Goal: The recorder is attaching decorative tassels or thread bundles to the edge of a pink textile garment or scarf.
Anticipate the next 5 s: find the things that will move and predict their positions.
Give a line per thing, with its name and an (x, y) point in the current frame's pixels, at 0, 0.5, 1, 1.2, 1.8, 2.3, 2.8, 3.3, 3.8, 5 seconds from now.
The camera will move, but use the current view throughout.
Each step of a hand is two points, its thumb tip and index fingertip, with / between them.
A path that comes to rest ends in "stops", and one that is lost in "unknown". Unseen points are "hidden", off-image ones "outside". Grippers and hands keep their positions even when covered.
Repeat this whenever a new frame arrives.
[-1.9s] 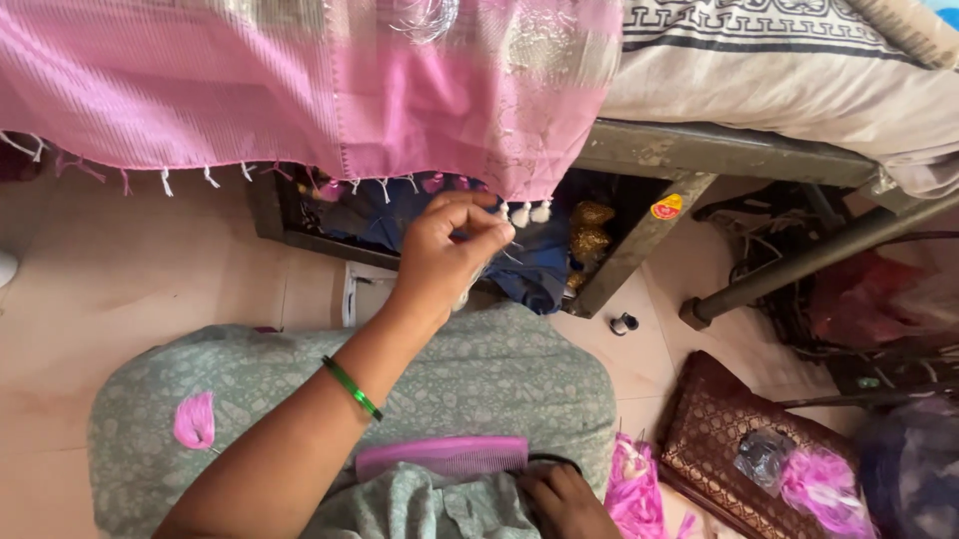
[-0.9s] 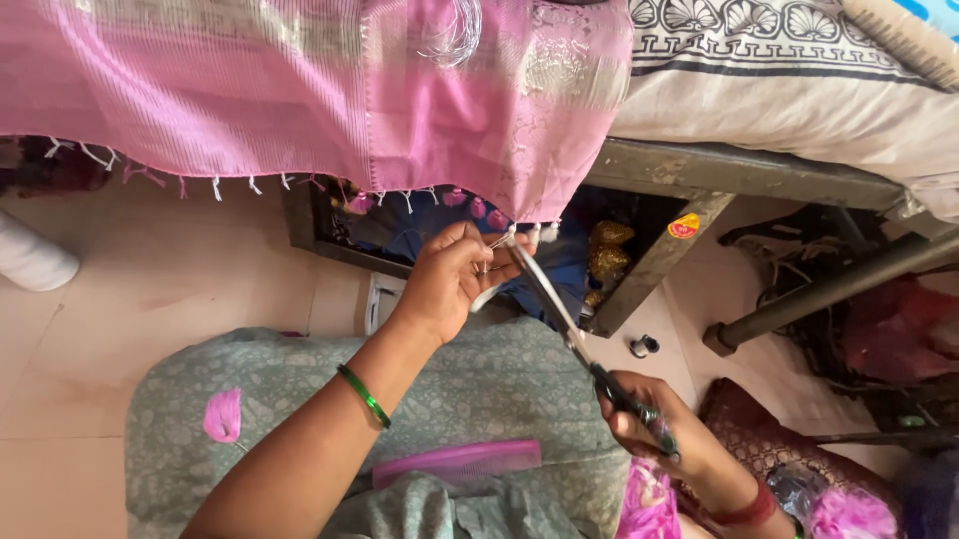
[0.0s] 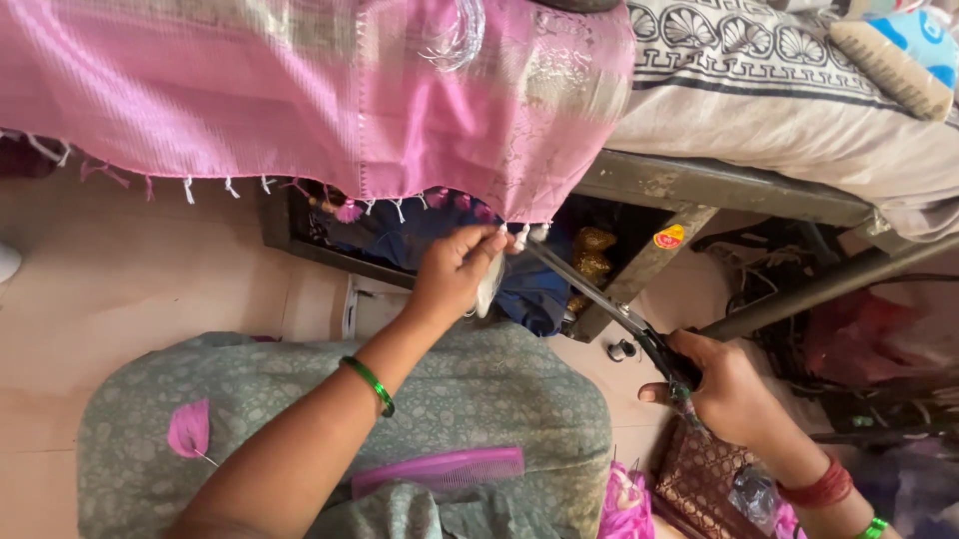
black-handled scissors: (632, 326) (601, 297) (600, 297) (599, 316) (521, 480) stops
white thread bundle: (490, 284) (491, 288) (489, 290) (485, 302) (456, 331) (391, 352) (412, 333) (438, 335) hidden (426, 368)
left hand: (503, 241)/(510, 240) (498, 255)/(508, 260) (498, 256)/(507, 261) (489, 268)/(497, 270) (436, 275)/(447, 273) (360, 285)/(369, 280) (357, 305)/(362, 303) (434, 357)/(435, 351) (448, 369)/(466, 334) (391, 337)/(414, 314)
right hand: (637, 392)/(662, 357) (613, 361)/(629, 313) (613, 356)/(635, 310) (613, 375)/(630, 339) (545, 460)/(534, 442) (429, 381)/(423, 381) (511, 341)/(512, 339) (447, 345)/(455, 314) (436, 362)/(438, 351) (460, 408)/(451, 362)

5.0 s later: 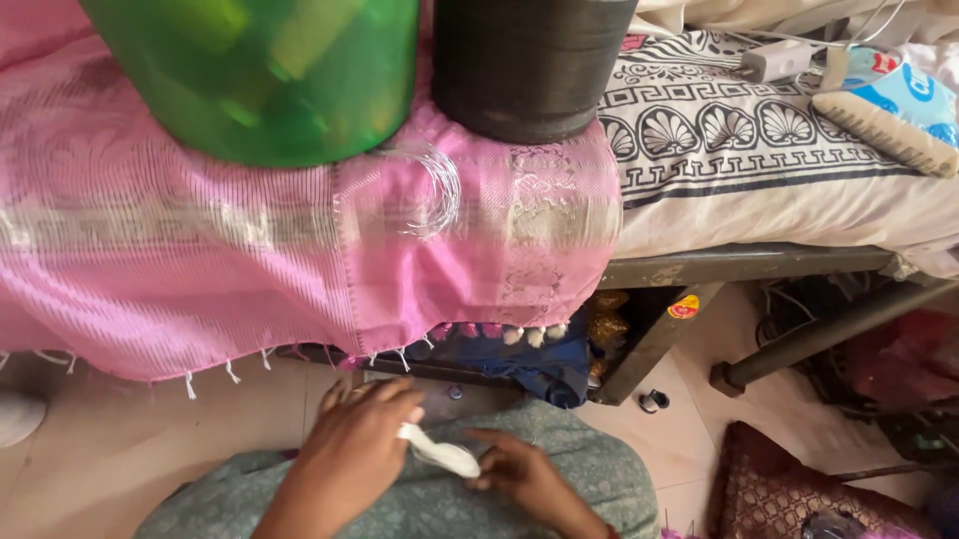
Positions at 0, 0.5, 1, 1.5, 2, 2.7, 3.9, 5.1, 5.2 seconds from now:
white thread bundle: (441, 451) (474, 404) (562, 423) (571, 434) (596, 443) (601, 432) hidden hidden hidden
pink saree with silver border: (315, 247) (315, 247) (315, 247) (315, 247) (346, 259) (361, 254) (388, 273) (336, 266) (331, 271)
left hand: (399, 430)/(420, 399) (451, 475)/(445, 388) (463, 465)/(458, 462) (529, 355)/(523, 336) (526, 341)/(511, 332) (546, 334)/(548, 335) (459, 322)/(529, 360) (458, 362)/(447, 334) (445, 349)/(432, 320)
right hand: (482, 484)/(467, 434) (502, 414)/(507, 405) (713, 373)/(710, 371) (638, 402)/(640, 386) (615, 404)/(615, 392) (605, 412)/(603, 401) (618, 438)/(617, 428) (553, 436)/(556, 429) (539, 433)/(540, 426)

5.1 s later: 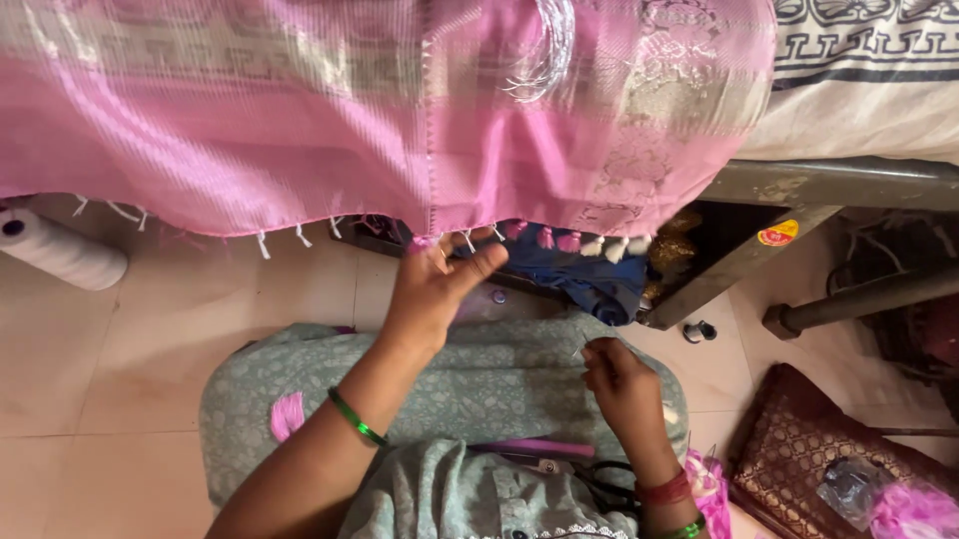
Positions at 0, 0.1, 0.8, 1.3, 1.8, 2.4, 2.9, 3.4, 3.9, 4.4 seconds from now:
white thread bundle: hidden hidden (512, 273) (511, 276) (511, 300) (486, 309) (493, 298) (538, 254) (639, 220) (769, 324)
pink saree with silver border: (390, 114) (389, 115) (379, 119) (384, 121) (380, 121) (377, 106) (366, 101) stops
long sewing needle: hidden hidden hidden hidden hidden (563, 257) (577, 242) (588, 229) (871, 169) hidden
left hand: (503, 261)/(493, 231) (492, 243)/(480, 212) (493, 278)/(491, 260) (492, 282)/(494, 261) (498, 284)/(498, 265) (502, 250)/(528, 241) (519, 258)/(540, 250) (524, 264)/(533, 285) (500, 263)/(521, 287) (467, 235)/(502, 241)
right hand: (585, 353)/(588, 348) (571, 349)/(573, 342) (544, 271)/(524, 249) (542, 268)/(522, 249) (525, 273)/(518, 252) (553, 264)/(553, 250) (553, 255)/(558, 242) (596, 223)/(620, 210) (896, 154)/(906, 169) (847, 286)/(881, 256)

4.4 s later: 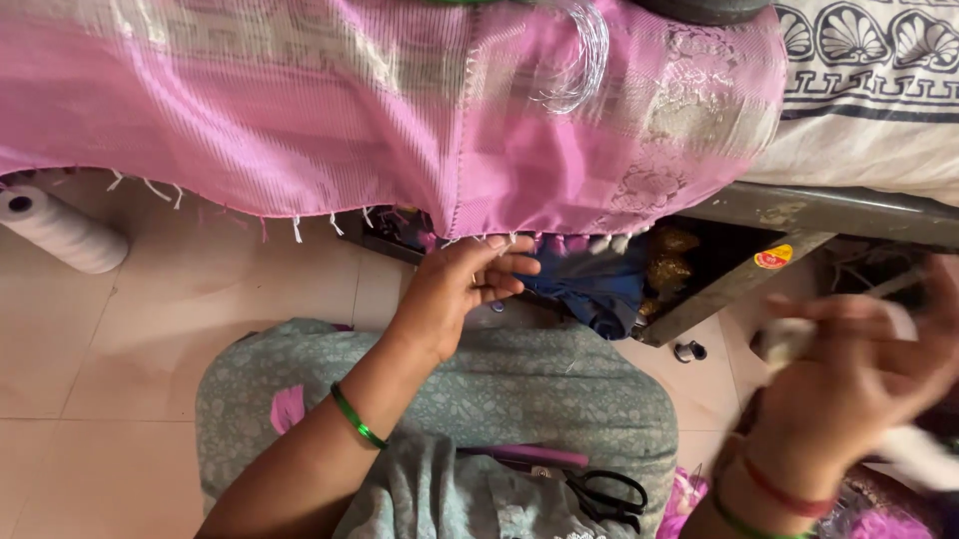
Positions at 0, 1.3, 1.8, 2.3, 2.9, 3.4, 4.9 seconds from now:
white thread bundle: (787, 338) (529, 340) (526, 346) (533, 345) (550, 354) (533, 349) hidden
pink saree with silver border: (408, 117) (419, 128) (427, 129) stops
left hand: (496, 242)/(528, 249) (525, 284)/(517, 280) (534, 293)/(531, 288) (529, 294)/(523, 279) (534, 286)/(541, 293) (524, 275)/(533, 269) (524, 296)/(522, 288)
right hand: (863, 305)/(896, 278) (550, 294)/(556, 292) (549, 309)/(553, 305) (549, 296)/(556, 281) (560, 291)/(550, 287) (543, 296)/(543, 290) (541, 290)/(538, 269)

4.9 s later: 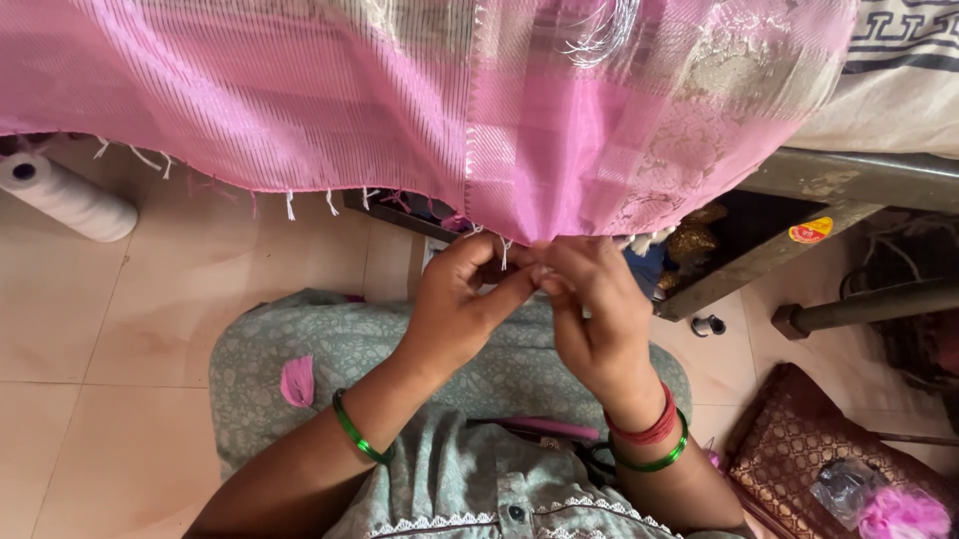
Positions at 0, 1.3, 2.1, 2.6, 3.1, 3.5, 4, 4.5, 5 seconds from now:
white thread bundle: hidden hidden (545, 286) (551, 274) (639, 243) (692, 262) (696, 281) (639, 304) (553, 278)
long sewing needle: hidden hidden hidden hidden (863, 279) (954, 319) (933, 320) (819, 318) hidden
left hand: (535, 275)/(532, 267) (564, 239)/(583, 254) (546, 228)/(563, 254) (548, 229)/(587, 243) (537, 234)/(576, 244) (534, 231)/(572, 239) (531, 261)/(548, 261) (521, 268)/(537, 274) (532, 280)/(547, 263)
right hand: (552, 269)/(550, 246) (607, 250)/(624, 252) (623, 245)/(632, 256) (668, 257)/(692, 266) (860, 280)/(869, 288) outside (942, 332)/(946, 324) (864, 306)/(861, 298) (569, 288)/(578, 267)

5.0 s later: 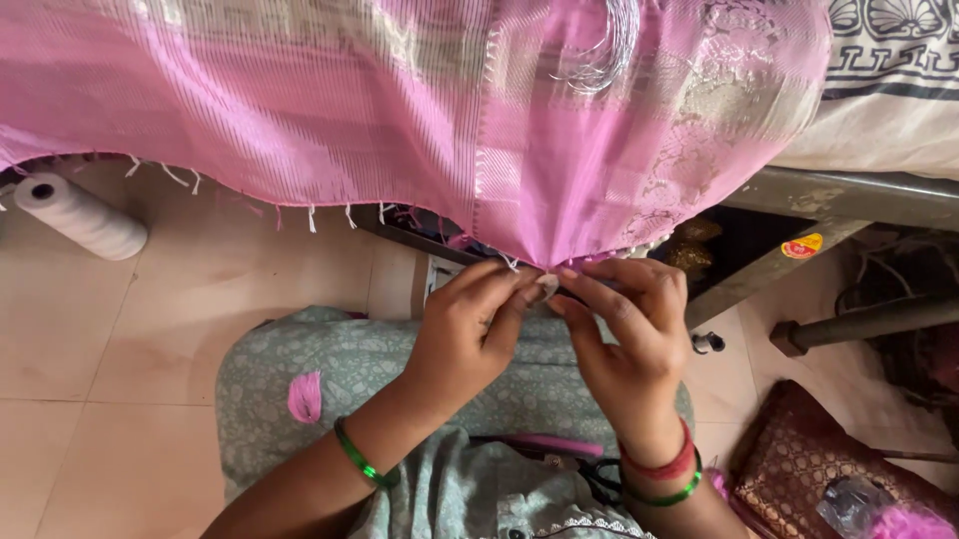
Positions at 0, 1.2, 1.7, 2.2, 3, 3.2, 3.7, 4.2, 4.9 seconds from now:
pink comb: (547, 445) (547, 445) (547, 445) (547, 445) (547, 445) (547, 445) (547, 445) (547, 445) (533, 385)
white thread bundle: (547, 286) (545, 307) (536, 292) (523, 299) (538, 288) (521, 310) (550, 278) (535, 287) (542, 229)
pink saree with silver border: (435, 111) (440, 112) (436, 116) (441, 118) (430, 96) (428, 99) (442, 103) (430, 79) (629, 125)
left hand: (527, 289)/(541, 273) (528, 287)/(534, 277) (516, 301)/(528, 296) (522, 292)/(540, 297) (540, 262)/(555, 265) (539, 266)/(549, 266) (538, 267)/(533, 245) (541, 250)/(556, 258) (574, 165)/(586, 179)
right hand: (562, 296)/(571, 275) (575, 290)/(555, 278) (553, 299)/(546, 300) (516, 348)/(526, 339) (552, 280)/(537, 285) (568, 284)/(548, 248) (558, 279)/(541, 278) (541, 324)/(552, 290) (522, 397)/(510, 378)

